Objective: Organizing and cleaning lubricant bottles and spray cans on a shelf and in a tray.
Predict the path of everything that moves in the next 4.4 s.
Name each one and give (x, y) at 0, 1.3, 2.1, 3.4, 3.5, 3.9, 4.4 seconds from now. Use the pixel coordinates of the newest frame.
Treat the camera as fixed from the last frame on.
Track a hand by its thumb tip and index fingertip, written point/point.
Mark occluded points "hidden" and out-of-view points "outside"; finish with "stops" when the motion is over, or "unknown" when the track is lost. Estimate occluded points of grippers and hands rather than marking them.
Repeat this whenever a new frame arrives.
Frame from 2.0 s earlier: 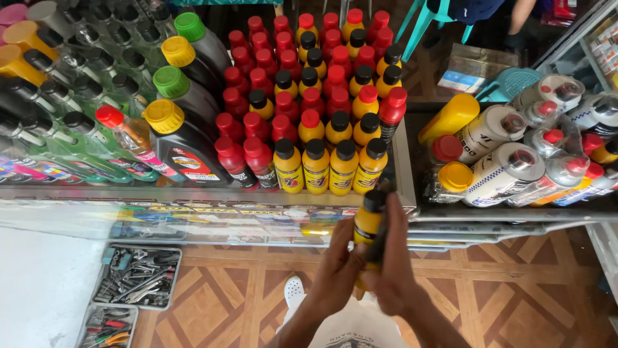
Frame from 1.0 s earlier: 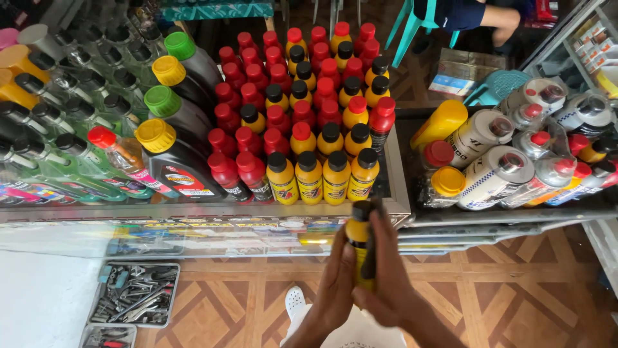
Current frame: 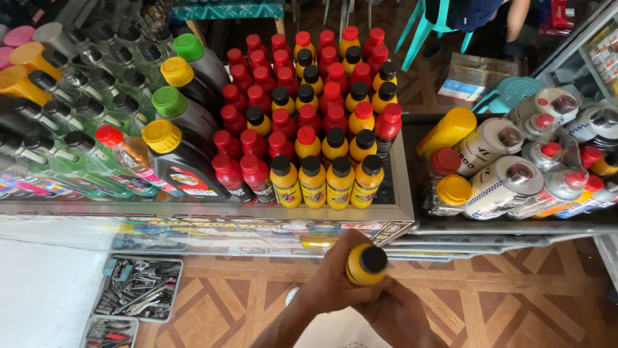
yellow oil bottle with black cap: (365, 266) (356, 282) (376, 253) (416, 167) (414, 164) (394, 153) (387, 152)
dark cleaning rag: hidden (365, 267) (401, 257) (459, 148) (455, 147) (424, 134) (418, 134)
left hand: (382, 284)/(370, 248) (365, 300)/(364, 273) (380, 273)/(381, 233) (432, 145)/(438, 112) (419, 133)/(423, 94) (396, 147)/(398, 114) (387, 176)/(392, 142)
right hand: (381, 278)/(357, 273) (348, 271)/(361, 265) (409, 274)/(403, 258) (439, 161)/(432, 134) (435, 159)/(427, 132) (410, 146)/(402, 125) (402, 144)/(393, 122)

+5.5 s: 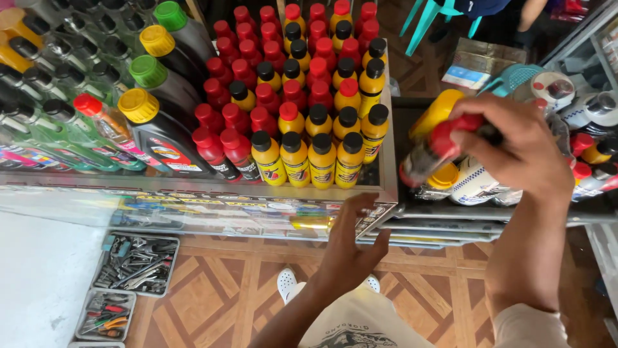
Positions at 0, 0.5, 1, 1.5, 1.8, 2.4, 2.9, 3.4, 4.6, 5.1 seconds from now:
red bottle with black label: (436, 150) (385, 206) (371, 216) (369, 223) (366, 219) (437, 210) (448, 207) (435, 225) (281, 248) (232, 282)
dark cleaning rag: (490, 133) (423, 180) (387, 187) (373, 175) (377, 264) hidden hidden hidden hidden hidden
left hand: (387, 236)/(375, 199) (370, 215)/(383, 192) (367, 235)/(370, 202) (367, 244)/(365, 211) (370, 244)/(351, 210) (432, 228)/(427, 205) (436, 224)/(431, 197) (440, 246)/(418, 210) (286, 259)/(288, 232) (243, 279)/(250, 249)
right hand: (454, 137)/(452, 117) (413, 206)/(432, 152) (373, 232)/(390, 168) (367, 246)/(379, 178) (364, 318)/(380, 250) (416, 260)/(446, 200) (447, 245)/(450, 179) (416, 262)/(435, 188) (285, 335)/(295, 261) (247, 328)/(253, 264)

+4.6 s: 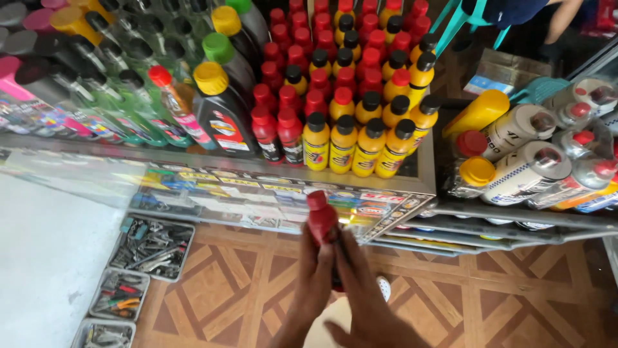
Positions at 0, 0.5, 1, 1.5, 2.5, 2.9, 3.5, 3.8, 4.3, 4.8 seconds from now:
red bottle with black label: (325, 232) (282, 260) (287, 269) (373, 259) (412, 247) (402, 270) (396, 298) (392, 300) (392, 316) (395, 241)
left hand: (326, 245)/(326, 220) (283, 262)/(289, 234) (288, 275)/(298, 245) (361, 262)/(365, 235) (400, 251)/(406, 235) (417, 287)/(409, 245) (396, 310)/(403, 285) (402, 317)/(398, 277) (398, 325)/(397, 302) (393, 250)/(396, 232)
right hand: (321, 320)/(335, 248) (286, 310)/(298, 245) (290, 313)/(301, 240) (359, 315)/(386, 240) (411, 298)/(419, 227) (409, 288)/(383, 274) (401, 295)/(400, 249) (386, 314)/(389, 264) (409, 286)/(403, 289) (397, 290)/(404, 249)

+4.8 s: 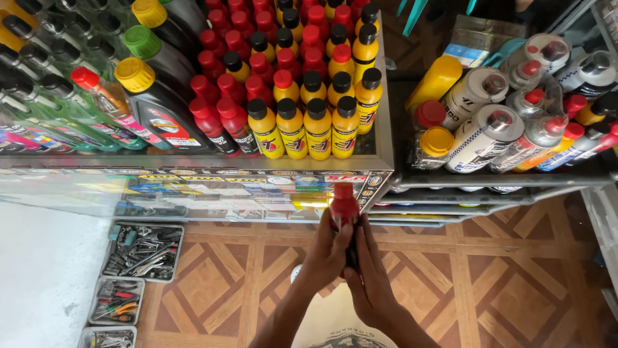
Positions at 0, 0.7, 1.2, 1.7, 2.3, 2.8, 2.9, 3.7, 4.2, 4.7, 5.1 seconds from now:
red bottle with black label: (345, 220) (425, 197) (462, 137) (406, 50) (371, 63) (361, 62) (367, 54) stops
yellow oil bottle with black cap: (365, 49) (365, 49) (365, 49) (365, 49) (365, 49) (365, 49) (365, 49) (410, 25) (437, 128) (424, 155) (347, 201)
dark cleaning rag: (354, 253) (467, 164) (513, 118) (445, 37) (390, 49) (384, 50) (390, 28) outside (487, 84) (447, 126) (357, 213)
left hand: (347, 229)/(351, 211) (405, 196)/(424, 174) (460, 168)/(463, 124) (403, 46)/(401, 21) (361, 35)/(360, 10) (355, 43)/(354, 20) (354, 41)/(356, 12) (357, 85)/(363, 21) (450, 136)/(444, 97) (420, 157)/(418, 131) (350, 217)/(348, 186)
right hand: (350, 268)/(358, 228) (445, 174)/(436, 151) (493, 146)/(471, 107) (441, 59)/(423, 25) (391, 63)/(373, 43) (383, 62)/(366, 46) (386, 45)/(364, 23) (429, 11)/outside (454, 109)/(469, 71) (413, 166)/(447, 105) (339, 246)/(365, 178)

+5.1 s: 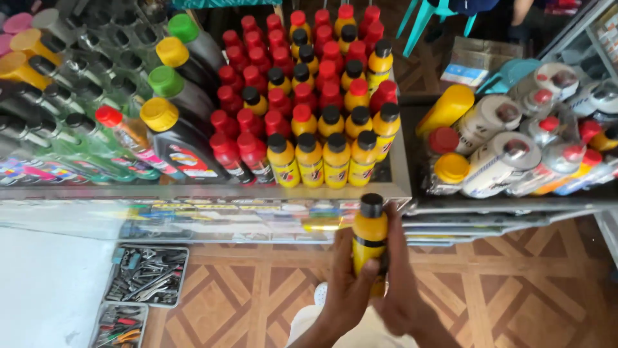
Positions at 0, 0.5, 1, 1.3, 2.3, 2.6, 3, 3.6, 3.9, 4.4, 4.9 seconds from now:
yellow oil bottle with black cap: (370, 242) (333, 266) (339, 278) (338, 262) (388, 244) (398, 239) (389, 205) (406, 224) (392, 206) (416, 205) (390, 195)
dark cleaning rag: (385, 259) (347, 284) (354, 263) (351, 306) (402, 275) (412, 237) (407, 251) (428, 238) (407, 255) (422, 243) (396, 244)
left hand: (377, 263)/(372, 228) (334, 285)/(334, 256) (339, 291)/(342, 263) (343, 282)/(340, 249) (387, 255)/(385, 228) (407, 258)/(399, 226) (410, 231)/(388, 191) (421, 236)/(409, 202) (399, 228)/(383, 194) (431, 222)/(418, 189) (397, 213)/(383, 175)
right hand: (368, 294)/(391, 221) (327, 302)/(342, 228) (330, 314)/(349, 231) outside/(357, 268) (393, 314)/(404, 249) (399, 278)/(413, 216) (386, 281)/(409, 218) (404, 265)/(426, 193) (397, 309)/(409, 235) (428, 230)/(428, 204) (401, 221)/(400, 200)

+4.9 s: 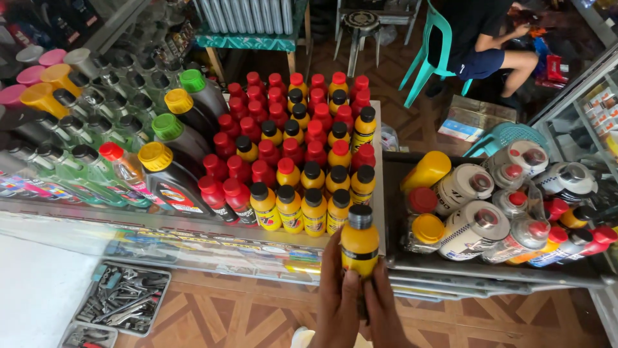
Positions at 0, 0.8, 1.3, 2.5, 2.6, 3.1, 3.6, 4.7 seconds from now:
yellow oil bottle with black cap: (359, 251) (359, 280) (335, 286) (359, 279) (355, 272) (361, 245) (341, 262) (352, 301)
dark cleaning rag: (364, 302) (381, 291) (358, 301) (375, 288) (373, 305) (382, 290) (354, 315) hidden
left hand: (355, 276)/(347, 236) (358, 300)/(354, 254) (332, 314)/(322, 264) (372, 304)/(357, 257) (369, 295)/(357, 251) (377, 262)/(356, 221) (356, 285)/(341, 240) (388, 319)/(355, 284)
right hand: (370, 278)/(372, 255) (358, 294)/(386, 239) (341, 289)/(362, 254) (367, 289)/(377, 257) (374, 288)/(375, 264) (365, 305)/(381, 256) outside/(361, 278) (377, 329)/(370, 306)

